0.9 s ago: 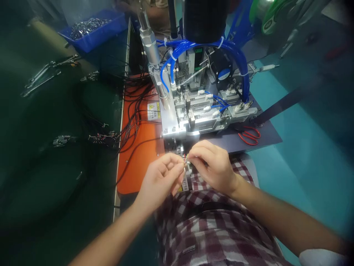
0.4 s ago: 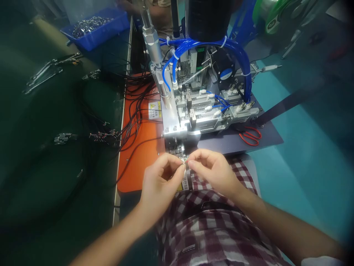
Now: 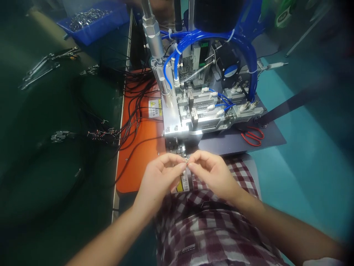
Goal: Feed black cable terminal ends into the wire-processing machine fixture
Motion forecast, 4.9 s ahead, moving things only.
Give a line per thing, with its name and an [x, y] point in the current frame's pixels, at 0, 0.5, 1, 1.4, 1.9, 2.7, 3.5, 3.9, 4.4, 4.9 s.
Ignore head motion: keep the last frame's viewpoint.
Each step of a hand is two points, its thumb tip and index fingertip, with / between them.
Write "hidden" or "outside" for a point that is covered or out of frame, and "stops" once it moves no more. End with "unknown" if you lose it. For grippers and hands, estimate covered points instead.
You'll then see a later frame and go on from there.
black cable with colored wire ends: [186, 162] [185, 159] [185, 161] [192, 170] [187, 155] [186, 159] [193, 168] [190, 163] [188, 162] [187, 160]
left hand: [186, 164]/[184, 166] [184, 160]/[183, 164] [185, 161]/[183, 164] [192, 171]/[187, 174] [187, 157]/[183, 162] [187, 160]/[183, 165] [191, 167]/[187, 171] [190, 163]/[186, 168] [188, 163]/[184, 166] [187, 162]/[184, 165]
right hand: [188, 164]/[190, 168] [186, 158]/[186, 157] [185, 160]/[188, 163] [192, 166]/[190, 171] [192, 149]/[189, 151] [186, 156]/[190, 161] [192, 161]/[195, 168] [190, 162]/[194, 166] [189, 163]/[194, 165] [185, 160]/[192, 163]

